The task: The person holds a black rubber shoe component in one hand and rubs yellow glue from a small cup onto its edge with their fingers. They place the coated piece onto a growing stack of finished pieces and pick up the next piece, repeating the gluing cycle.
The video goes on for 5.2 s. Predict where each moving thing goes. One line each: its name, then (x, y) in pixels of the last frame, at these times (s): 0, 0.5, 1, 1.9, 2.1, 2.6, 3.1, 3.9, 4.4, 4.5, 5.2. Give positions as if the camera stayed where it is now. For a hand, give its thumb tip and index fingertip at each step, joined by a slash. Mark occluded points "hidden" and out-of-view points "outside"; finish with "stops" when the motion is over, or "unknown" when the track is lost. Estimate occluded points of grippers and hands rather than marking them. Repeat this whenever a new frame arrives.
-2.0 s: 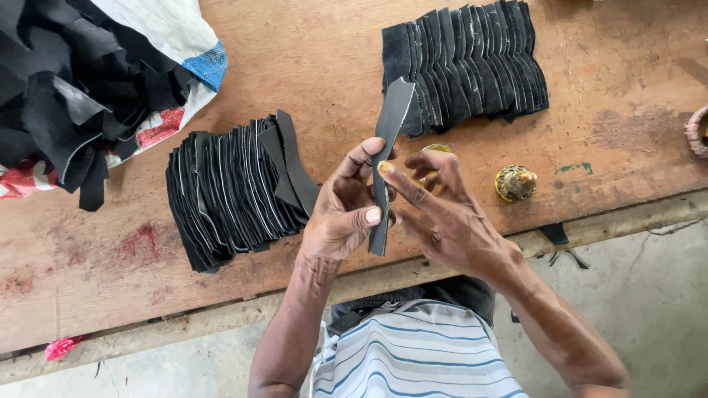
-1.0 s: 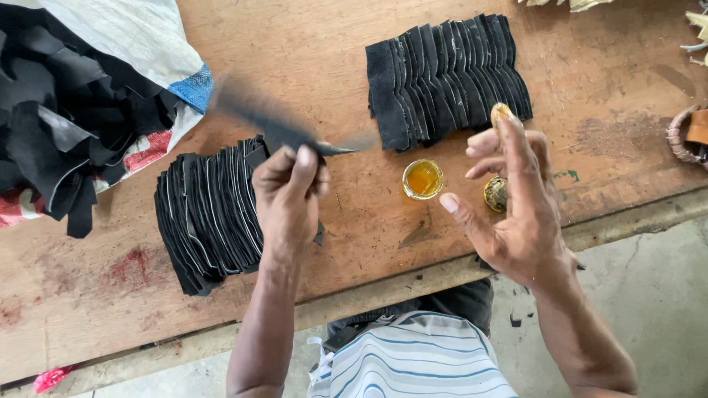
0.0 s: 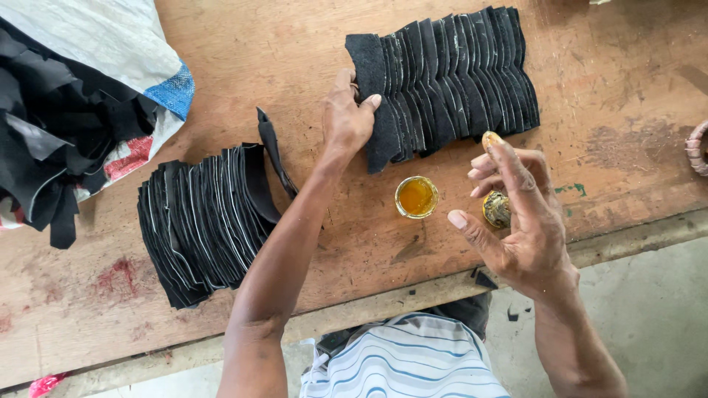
black curved rubber strip: (376, 102) (367, 113) stops
black tapered rubber strip: (274, 157) (266, 139) (301, 172) (301, 171) (302, 174) (311, 158) (339, 217) (363, 244) (360, 231) (359, 227) (360, 220)
left hand: (379, 97)/(357, 75) (321, 114)/(302, 100) (304, 155)/(265, 123) (298, 160)/(287, 141) (293, 153)/(282, 148) (315, 165)/(296, 144) (336, 206)/(329, 155) (361, 248)/(365, 181) (356, 229)/(360, 162) (355, 227)/(358, 159) (356, 225)/(361, 154)
right hand: (453, 216)/(491, 141) (443, 233)/(473, 160) (422, 253)/(445, 174) (438, 215)/(426, 192) (446, 224)/(440, 185) (490, 221)/(521, 174) (417, 253)/(435, 186) (394, 271)/(404, 169) (388, 265)/(386, 189) (388, 264)/(385, 195) (398, 224)/(390, 190)

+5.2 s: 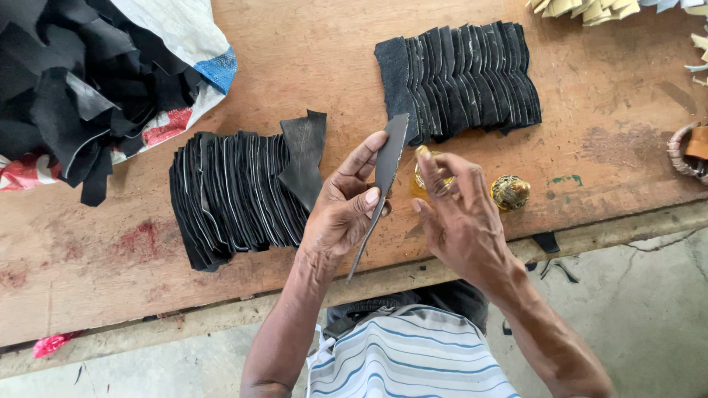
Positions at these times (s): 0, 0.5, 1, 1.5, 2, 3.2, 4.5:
black tapered rubber strip: (383, 186) (380, 212) (373, 213) (375, 210) (386, 213) (388, 197) (368, 173)
left hand: (377, 194)/(383, 136) (373, 220)/(383, 167) (369, 220)/(371, 171) (370, 216)/(376, 168) (375, 224)/(387, 171) (381, 203)/(387, 153) (364, 188)/(361, 167)
right hand: (410, 206)/(409, 166) (426, 192)/(431, 132) (435, 210)/(424, 174) (482, 193)/(502, 161) (415, 239)/(429, 151) (426, 220)/(399, 207) (448, 225)/(449, 182)

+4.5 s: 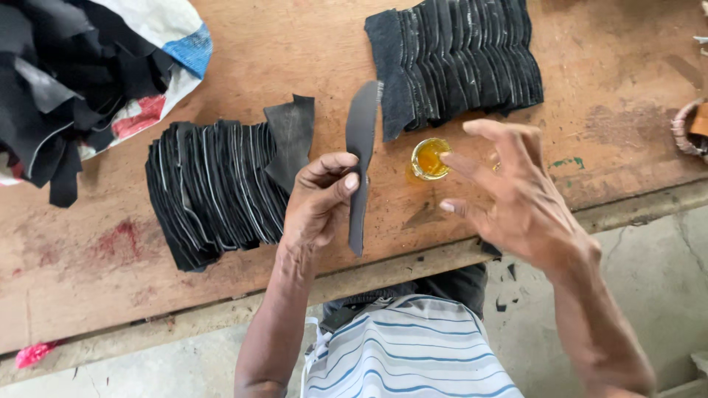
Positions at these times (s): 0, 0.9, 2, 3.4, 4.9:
black tapered rubber strip: (361, 160) (380, 155) (386, 144) (405, 172) (383, 74)
left hand: (357, 177)/(353, 154) (366, 206)/(364, 142) (375, 183)/(368, 118) (375, 215)/(383, 144) (373, 74)/(373, 62)
right hand: (445, 214)/(446, 169) (516, 198)/(582, 141) (401, 241)/(402, 186) (399, 230)/(405, 167) (486, 192)/(523, 137)

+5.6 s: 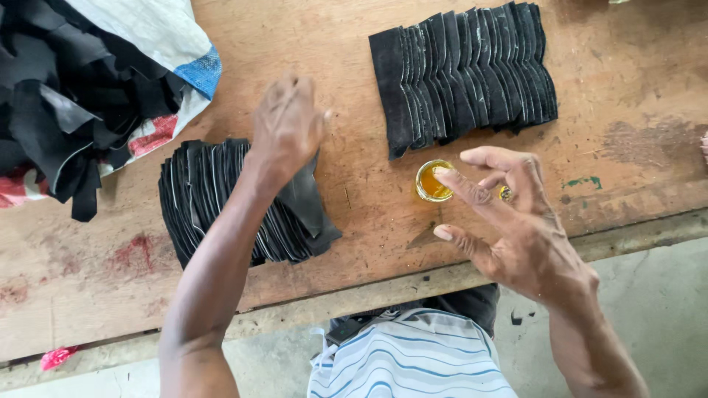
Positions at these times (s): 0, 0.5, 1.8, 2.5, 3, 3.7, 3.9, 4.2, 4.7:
wide angular black rubber piece: (306, 202) (306, 202) (313, 206) (363, 239) (383, 248) (372, 219) (374, 220) (379, 226) (392, 238)
left hand: (326, 118)/(308, 99) (303, 162)/(292, 126) (312, 166)/(306, 143) (366, 224)/(369, 159) (376, 231)/(383, 162) (376, 202)/(377, 140) (377, 207)/(384, 144) (379, 211)/(389, 149) (381, 229)/(394, 161)
right hand: (438, 239)/(438, 180) (439, 219)/(437, 175) (460, 228)/(453, 189) (418, 246)/(435, 147) (411, 237)/(426, 141) (409, 232)/(401, 186) (418, 213)/(409, 181) (415, 204)/(405, 173) (415, 197)/(422, 147)

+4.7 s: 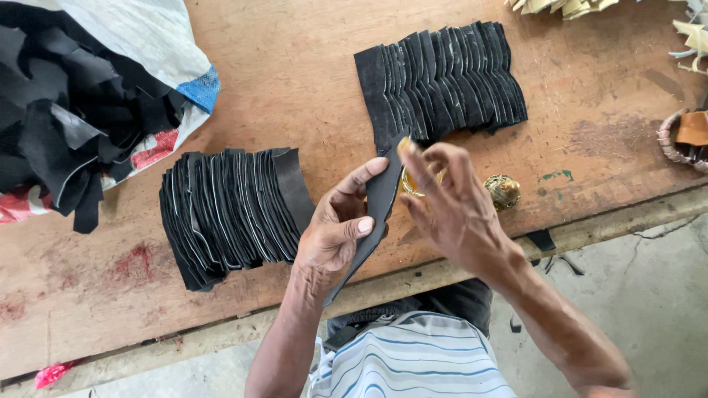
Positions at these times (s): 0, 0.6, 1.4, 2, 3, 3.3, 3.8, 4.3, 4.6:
wide angular black rubber piece: (378, 205) (373, 190) (339, 165) (357, 168) (377, 152) (366, 143) (364, 139) (366, 148) (374, 160)
left hand: (373, 224)/(383, 163) (369, 208)/(374, 150) (344, 183)/(335, 164) (359, 222)/(351, 178) (374, 221)/(369, 154) (370, 208)/(361, 146) (368, 200)/(359, 141) (367, 214)/(364, 150) (365, 226)/(370, 163)
right hand: (405, 198)/(407, 147) (391, 232)/(393, 176) (427, 241)/(419, 195) (436, 210)/(429, 177) (394, 265)/(395, 177) (396, 264)/(382, 222) (396, 242)/(393, 195) (403, 219)/(394, 185) (399, 224)/(392, 183)

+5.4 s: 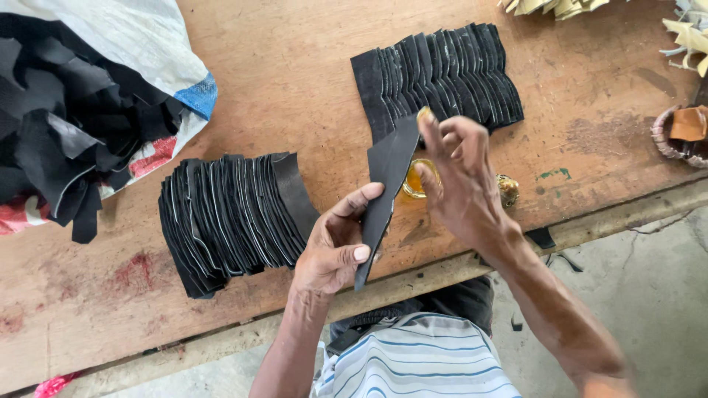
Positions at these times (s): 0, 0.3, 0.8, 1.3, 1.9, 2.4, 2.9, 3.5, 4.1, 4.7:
wide angular black rubber piece: (386, 188) (334, 166) (357, 109) (366, 106) stops
black wavy rubber strip: (293, 193) (293, 193) (293, 193) (293, 193) (293, 193) (293, 193) (323, 203) (359, 218) (376, 236) (376, 215)
left hand: (368, 247)/(378, 189) (331, 206)/(323, 162) (354, 103)/(339, 85) (370, 102)/(344, 70) (296, 154)/(279, 141) (284, 181)/(280, 164) (318, 194)/(307, 164) (359, 220)/(353, 166) (373, 239)/(382, 179) (374, 221)/(375, 156)
right hand: (419, 163)/(422, 116) (462, 154)/(511, 85) (454, 253)/(473, 174) (480, 234)/(507, 161) (451, 228)/(445, 179) (430, 214)/(421, 177) (434, 216)/(423, 182) (517, 182)/(570, 122) (414, 246)/(413, 158) (405, 245)/(397, 190)

